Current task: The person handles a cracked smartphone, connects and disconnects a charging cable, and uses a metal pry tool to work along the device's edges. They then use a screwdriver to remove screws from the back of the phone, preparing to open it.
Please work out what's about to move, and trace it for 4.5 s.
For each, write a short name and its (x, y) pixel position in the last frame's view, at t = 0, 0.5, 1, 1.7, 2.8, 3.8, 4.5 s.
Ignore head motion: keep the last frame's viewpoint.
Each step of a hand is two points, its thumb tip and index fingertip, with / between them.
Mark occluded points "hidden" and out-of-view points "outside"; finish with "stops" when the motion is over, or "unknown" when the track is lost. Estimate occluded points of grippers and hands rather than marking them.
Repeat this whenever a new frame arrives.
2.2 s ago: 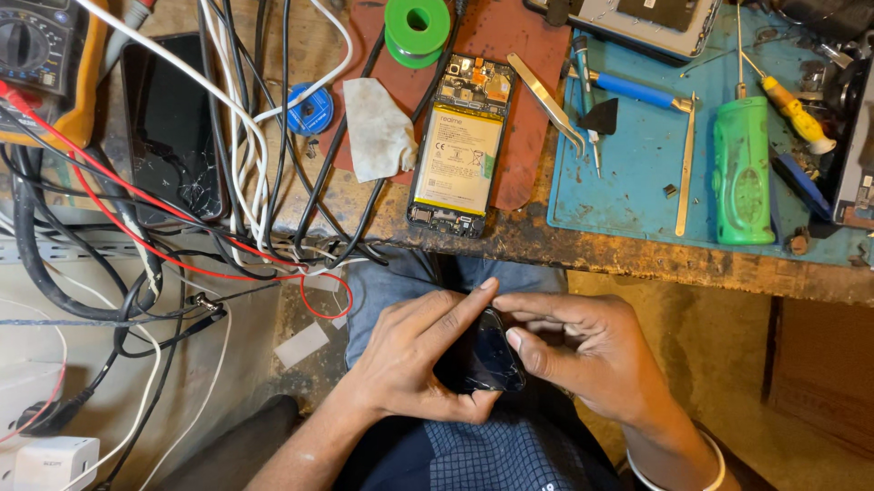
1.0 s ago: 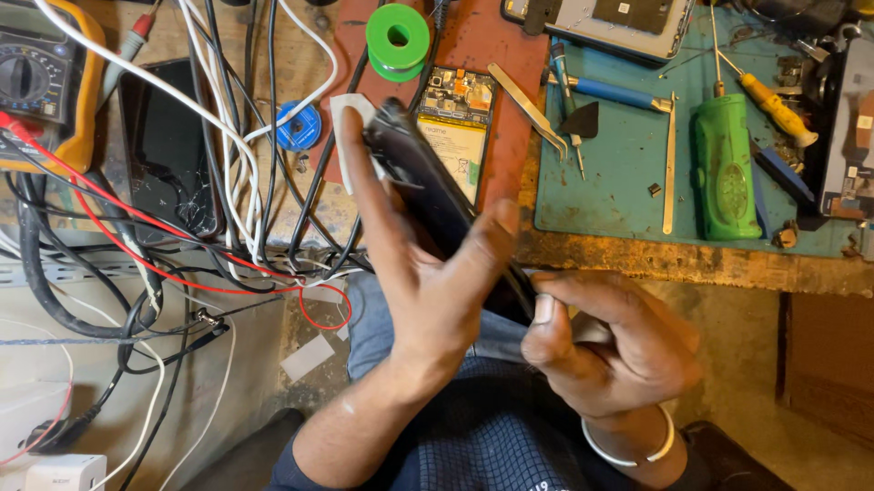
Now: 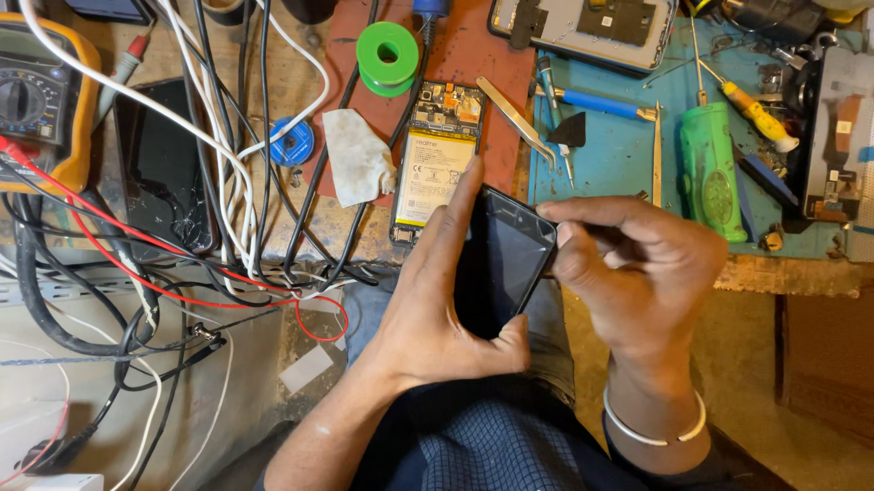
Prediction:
cracked black smartphone body with black battery: (501, 262) (434, 164) (436, 170) (443, 171) (466, 157) (449, 126) (415, 137)
black phone back cover: (439, 183) (438, 164) (440, 170) (449, 170) (459, 171) hidden hidden
left hand: (511, 325)/(466, 165) (471, 187)/(373, 73) (468, 205)/(374, 74) (480, 195)/(374, 84) (473, 159)/(419, 92) (374, 113)/(429, 64) (341, 138)/(405, 78)
right hand: (557, 240)/(564, 216) (520, 279)/(519, 240) (535, 249)/(525, 233) (495, 263)/(512, 217) (517, 238)/(528, 204) (476, 224)/(523, 128) (429, 223)/(448, 85)

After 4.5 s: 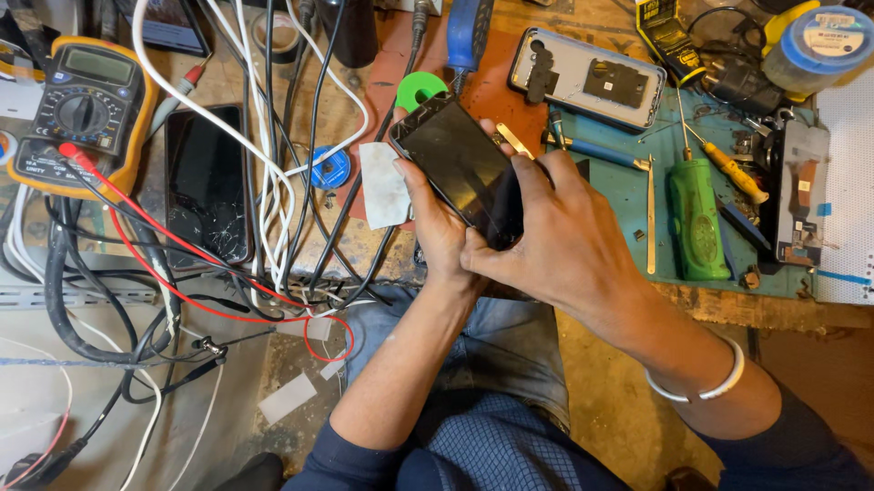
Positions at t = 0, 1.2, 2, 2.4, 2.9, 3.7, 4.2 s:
cracked black smartphone body with black battery: (464, 168) (557, 130) (618, 187) (532, 226) (612, 199) (594, 177) (575, 156)
black phone back cover: hidden (482, 191) (387, 194) (407, 220) (504, 184) (462, 176) (474, 182)
opened phone with yellow-edged battery: (487, 180) (487, 180) (487, 180) (487, 180) (537, 148) (520, 127) (520, 127)
stained white cloth: (385, 184) (385, 184) hidden hidden (413, 192) (416, 221) (417, 239)
left hand: (396, 165)/(455, 119) (413, 173)/(491, 138) (320, 142)/(358, 126) (367, 173)/(346, 142) (471, 137)/(439, 112) (436, 175)/(388, 146) (450, 194)/(412, 158)
right hand: (472, 242)/(503, 127) (632, 136)/(538, 158) (633, 220)/(586, 200) (538, 257)/(512, 237) (616, 224)/(599, 196) (580, 216)/(580, 199) (590, 160)/(590, 135)

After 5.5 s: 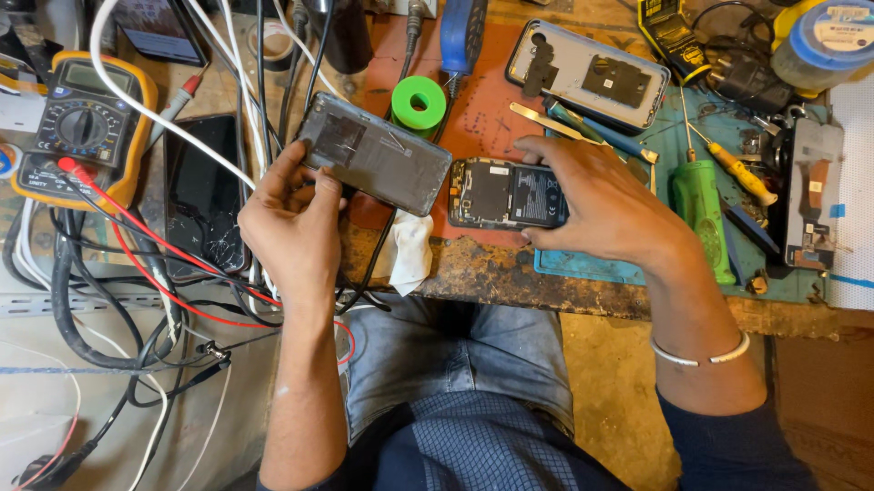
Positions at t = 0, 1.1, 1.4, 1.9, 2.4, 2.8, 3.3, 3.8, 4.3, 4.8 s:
cracked black smartphone body with black battery: (516, 195) (514, 204) (514, 207) (514, 207) (514, 207) (514, 207) (514, 207) (514, 207) (518, 203) (498, 208)
black phone back cover: (374, 153) (429, 149) (464, 139) (588, 56) (554, 70) (577, 50) (638, 50) (603, 14) (568, 42) (568, 42)
gray phone back cover with black pads: (587, 76) (587, 76) (587, 76) (587, 76) (587, 76) (587, 76) (565, 69) (557, 49) (571, 47) (571, 47)
left hand: (328, 173)/(302, 146) (361, 179)/(323, 141) (353, 189)/(314, 153) (349, 205)/(329, 180) (353, 218)/(336, 190) (396, 230)/(375, 200) (396, 234)/(381, 209) (408, 245)/(388, 213) (481, 245)/(455, 143) (451, 250)/(438, 151)
right hand: (528, 240)/(524, 145) (449, 219)/(485, 98) (481, 209)/(532, 79) (566, 129)/(669, 14) (569, 124)/(621, 15) (577, 108)/(648, 2) (605, 92)/(715, 29) (580, 62)/outside (577, 128)/(583, 118) (556, 142)/(569, 115)

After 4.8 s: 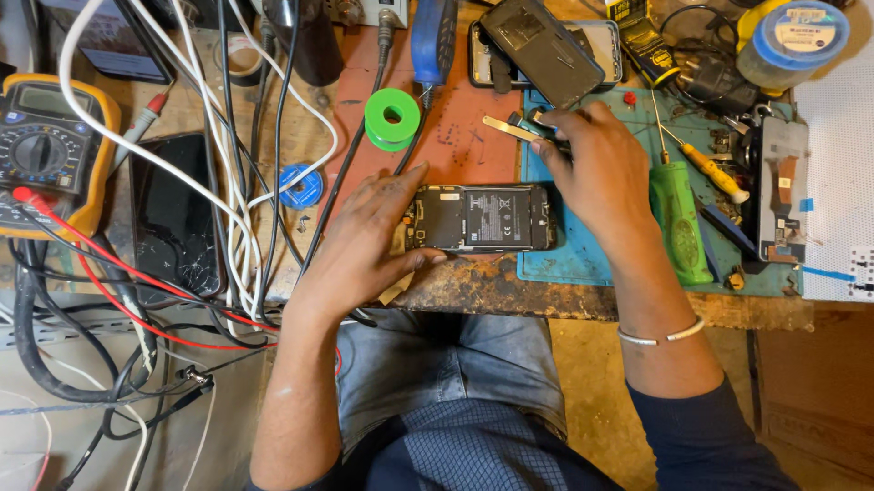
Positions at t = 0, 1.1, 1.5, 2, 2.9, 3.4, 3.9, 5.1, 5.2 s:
cracked black smartphone body with black battery: (482, 218) (478, 218) (481, 215) (448, 215) (454, 217) stops
stained white cloth: (396, 284) (396, 284) (392, 243) (272, 176) (317, 203) stops
slim green precision screwdriver: (546, 134) (546, 177) (537, 175) (509, 186) (554, 149) (545, 145) (584, 158) (617, 122) (620, 122)
left hand: (437, 261)/(418, 162) (417, 205)/(323, 132) (430, 273)/(361, 165) (283, 193)/(257, 162) (493, 258)/(452, 193) (495, 257)/(454, 193) (501, 259)/(461, 196) (499, 255)/(466, 190) (504, 255)/(469, 189)
right hand: (536, 148)/(547, 120) (520, 258)/(542, 146) (506, 262)/(538, 132) (477, 258)/(515, 153) (544, 184)/(604, 146) (528, 181)/(574, 142) (539, 194)/(574, 157) (547, 177)/(589, 142) (541, 182)/(593, 138)

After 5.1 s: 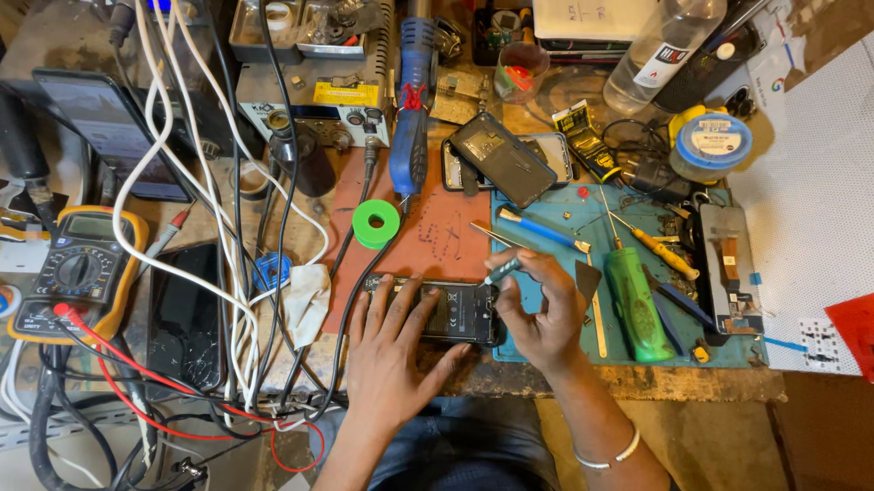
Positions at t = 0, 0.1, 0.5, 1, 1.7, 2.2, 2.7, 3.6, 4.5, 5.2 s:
slim green precision screwdriver: (504, 269) (504, 268) (504, 260) (511, 262) (523, 261) (602, 260) (553, 268) (511, 285) (508, 297) (501, 303)
left hand: (463, 348)/(431, 290) (468, 348)/(433, 290) (480, 302)/(480, 272) (488, 296)/(477, 280) (483, 304)/(471, 287) (504, 188)/(511, 171) (491, 356)/(454, 275) (480, 352)/(436, 278) (490, 338)/(478, 299) (484, 318)/(479, 304)
right hand: (497, 279)/(521, 255) (493, 283)/(526, 251) (493, 276)/(520, 238) (506, 277)/(534, 236) (508, 277)/(564, 242) (579, 263)/(678, 267) (531, 280)/(604, 259) (496, 302)/(538, 272) (496, 315)/(533, 280) (485, 320)/(527, 291)

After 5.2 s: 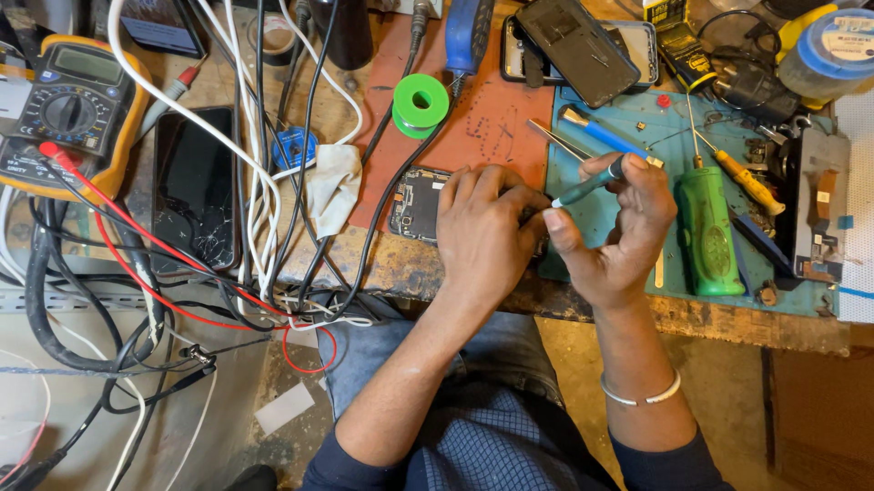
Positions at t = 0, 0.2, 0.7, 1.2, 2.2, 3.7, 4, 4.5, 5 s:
slim green precision screwdriver: (586, 187) (595, 181) (592, 184) (611, 179) (609, 187) (707, 189) (657, 190) (605, 202) (596, 208)
left hand: (545, 217)/(542, 200) (550, 221)/(543, 196) (550, 218)/(544, 196) (546, 236)/(532, 191) (547, 258)/(534, 186) (580, 82)/(586, 32) (539, 243)/(519, 167) (533, 264)/(503, 179) (535, 264)/(505, 179)
right hand: (556, 211)/(632, 166) (572, 201)/(640, 161) (569, 201)/(636, 162) (582, 194)/(667, 156) (583, 200)/(665, 169) (674, 193)/(799, 203) (625, 202)/(738, 181) (576, 217)/(659, 183) (572, 220)/(636, 188)

